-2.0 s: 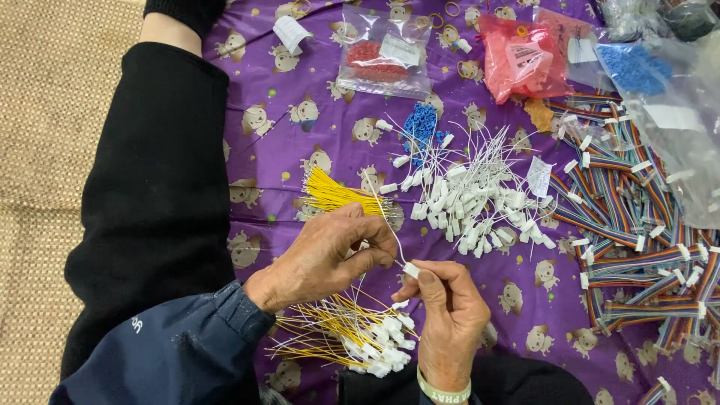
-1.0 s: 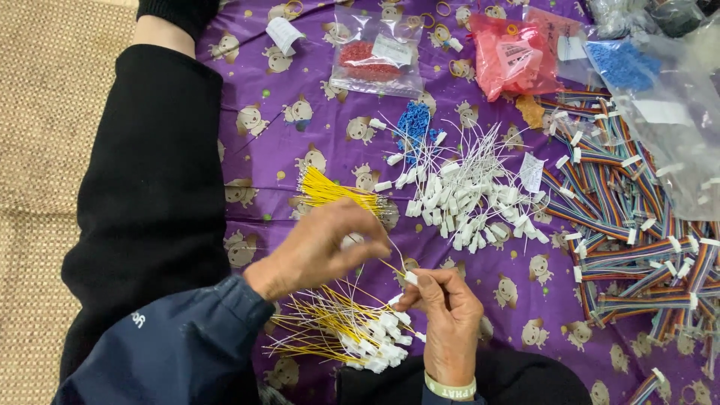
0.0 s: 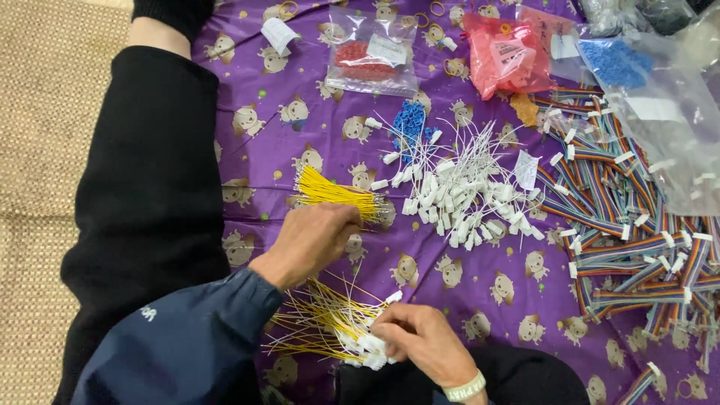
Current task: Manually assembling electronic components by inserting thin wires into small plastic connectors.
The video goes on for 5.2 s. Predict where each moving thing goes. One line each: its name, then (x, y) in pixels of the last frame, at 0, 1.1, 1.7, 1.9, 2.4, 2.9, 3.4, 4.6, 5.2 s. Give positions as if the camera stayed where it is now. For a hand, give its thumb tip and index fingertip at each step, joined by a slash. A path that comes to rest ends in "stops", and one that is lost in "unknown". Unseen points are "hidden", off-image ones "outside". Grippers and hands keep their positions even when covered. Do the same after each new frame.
white plastic connector with white wire: hidden (427, 242) (409, 251) (410, 252) (409, 253) (400, 257) (393, 265) hidden hidden
thin yellow wire: hidden (366, 226) (365, 227) (365, 227) (366, 229) (375, 243) (369, 251) hidden hidden
white plastic connector with white wire: hidden hidden hidden hidden hidden hidden hidden (470, 244) (444, 259)
thin yellow wire: hidden hidden hidden hidden hidden hidden hidden (379, 210) (364, 226)
left hand: (353, 227)/(352, 227) (374, 237)/(374, 236) (374, 239)/(375, 238) (374, 239)/(375, 236) (373, 239)/(372, 236) (376, 242)/(372, 244) (373, 260)/(373, 258) (362, 211)/(363, 215) (382, 242)/(383, 241)
right hand: (377, 328)/(374, 336) (431, 255)/(428, 236) (417, 263)/(409, 242) (418, 263)/(410, 243) (419, 265)/(410, 244) (405, 269)/(402, 245) (397, 274)/(392, 256) (463, 247)/(479, 238) (447, 269)/(455, 255)

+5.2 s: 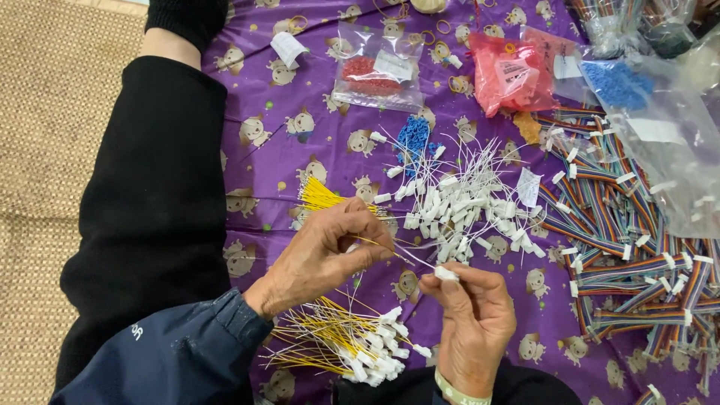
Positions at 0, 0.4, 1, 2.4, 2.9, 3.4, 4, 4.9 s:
white plastic connector with white wire: (446, 275) (423, 275) (409, 280) hidden hidden hidden hidden hidden
thin yellow wire: (369, 241) (372, 252) (371, 264) hidden hidden hidden hidden hidden
white plastic connector with white wire: hidden hidden hidden (456, 263) (441, 257) (423, 256) (430, 257) (419, 268)
thin yellow wire: hidden hidden hidden (377, 222) (400, 258) (405, 275) (393, 270) (373, 247)
left hand: (386, 256)/(387, 256) (388, 267)/(383, 264) (389, 278)/(385, 280) (360, 223)/(358, 223) (371, 236)/(370, 239) (385, 273)/(389, 275) (377, 271)/(378, 273) (385, 259)/(383, 260)
right hand: (448, 284)/(456, 271) (422, 288)/(432, 275) (403, 292)/(417, 279) (469, 255)/(479, 249) (438, 263)/(443, 258) (419, 265)/(421, 262) (429, 265)/(432, 258) (413, 279)/(420, 266)

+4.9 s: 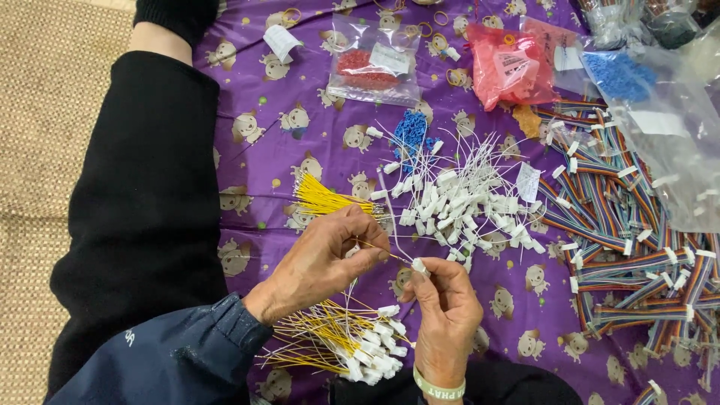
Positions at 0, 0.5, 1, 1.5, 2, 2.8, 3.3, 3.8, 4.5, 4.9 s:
white plastic connector with white wire: (419, 266) (419, 266) (414, 269) (404, 254) (405, 259) (406, 268) hidden hidden hidden hidden
thin yellow wire: (371, 245) (373, 246) (374, 247) (383, 245) (385, 251) (386, 259) hidden hidden hidden hidden
white plastic connector with white wire: hidden hidden hidden hidden hidden hidden hidden (454, 245) (437, 244) (404, 248)
small bunch of thin yellow wires: hidden hidden hidden hidden hidden hidden hidden (360, 206) (352, 198) (373, 215)
left hand: (383, 258)/(381, 258) (381, 255)/(380, 257) (377, 257)/(377, 257) (372, 245)/(367, 249) unknown
right hand: (413, 276)/(419, 264) (428, 271)/(414, 267) (425, 273)/(409, 269) (418, 244)/(404, 248) (421, 220)/(407, 220) (415, 267)/(402, 258) (427, 293)/(422, 290) (448, 254)/(456, 255) (444, 258)/(447, 246) (407, 261)/(408, 246)

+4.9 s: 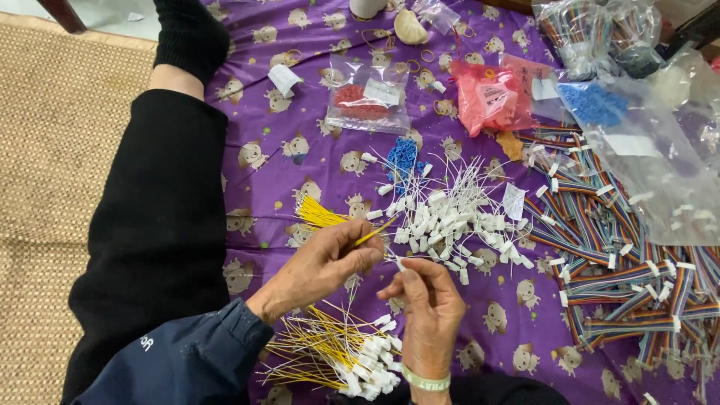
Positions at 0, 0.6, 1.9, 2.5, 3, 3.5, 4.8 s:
white plastic connector with white wire: (402, 264) (399, 271) (405, 277) (395, 283) (396, 284) (397, 284) hidden
small bunch of thin yellow wires: (371, 234) (365, 240) (363, 242) (368, 250) (364, 243) (366, 244) (374, 375)
left hand: (375, 258)/(376, 258) (377, 266)/(375, 266) (368, 264)/(364, 263) (368, 271)/(364, 273) (367, 270)/(362, 274) (371, 269)/(358, 276) (366, 388)/(371, 379)
right hand: (404, 277)/(406, 263) (401, 278)/(401, 264) (394, 287)/(405, 274) (387, 289)/(394, 279) (388, 291)/(396, 284) (386, 292)/(395, 285) (381, 372)/(387, 361)

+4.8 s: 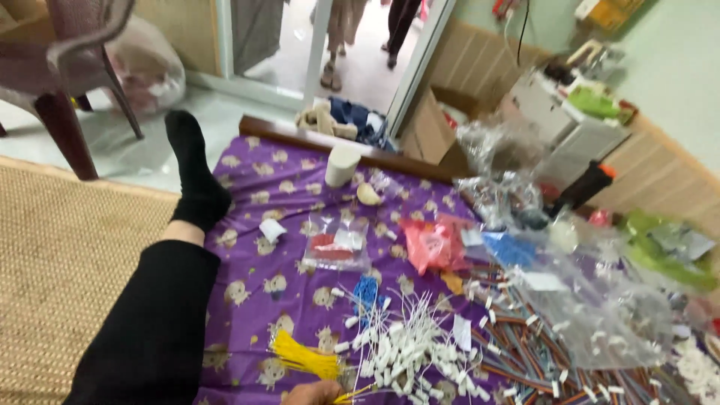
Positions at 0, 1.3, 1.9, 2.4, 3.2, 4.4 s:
small bunch of thin yellow wires: (350, 395) (324, 264) (329, 268) (339, 272) (354, 283) (329, 267)
white plastic connector with white wire: hidden (416, 283) (378, 290) (369, 296) (363, 301) hidden
left hand: outside/(347, 399) (334, 277)/(329, 280) (337, 281)/(337, 284) (342, 288)/(347, 284) (346, 296)/(346, 295) (331, 276)/(323, 278)
right hand: (360, 399)/(365, 387) (416, 288)/(417, 284) (383, 296)/(381, 288) (378, 299)/(373, 296) (367, 304)/(364, 300) (421, 292)/(425, 283)

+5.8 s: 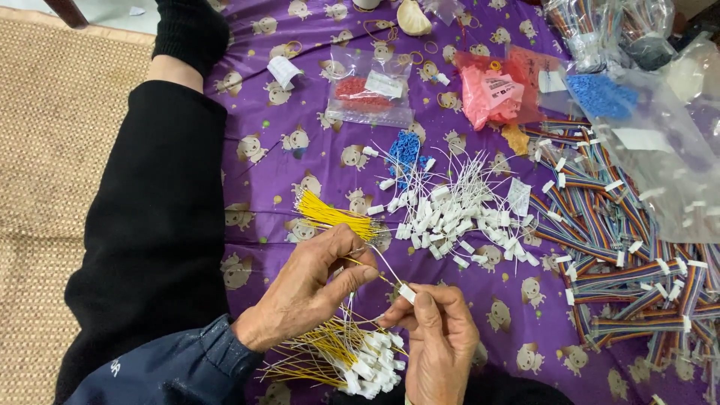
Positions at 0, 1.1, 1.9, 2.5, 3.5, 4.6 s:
small bunch of thin yellow wires: (366, 268) (386, 285) (360, 247) (358, 262) hidden hidden
white plastic connector with white wire: hidden hidden (439, 246) (405, 284) (389, 298) hidden
left hand: (371, 274)/(370, 274) (379, 280)/(381, 284) (349, 250)/(346, 255) (362, 265)/(356, 265) (360, 288)/(362, 284) (341, 237)/(348, 236)
right hand: (421, 298)/(412, 293) (414, 301)/(407, 294) (439, 251)/(439, 253) (397, 297)/(404, 283) (379, 307)/(387, 297) (426, 243)/(433, 242)

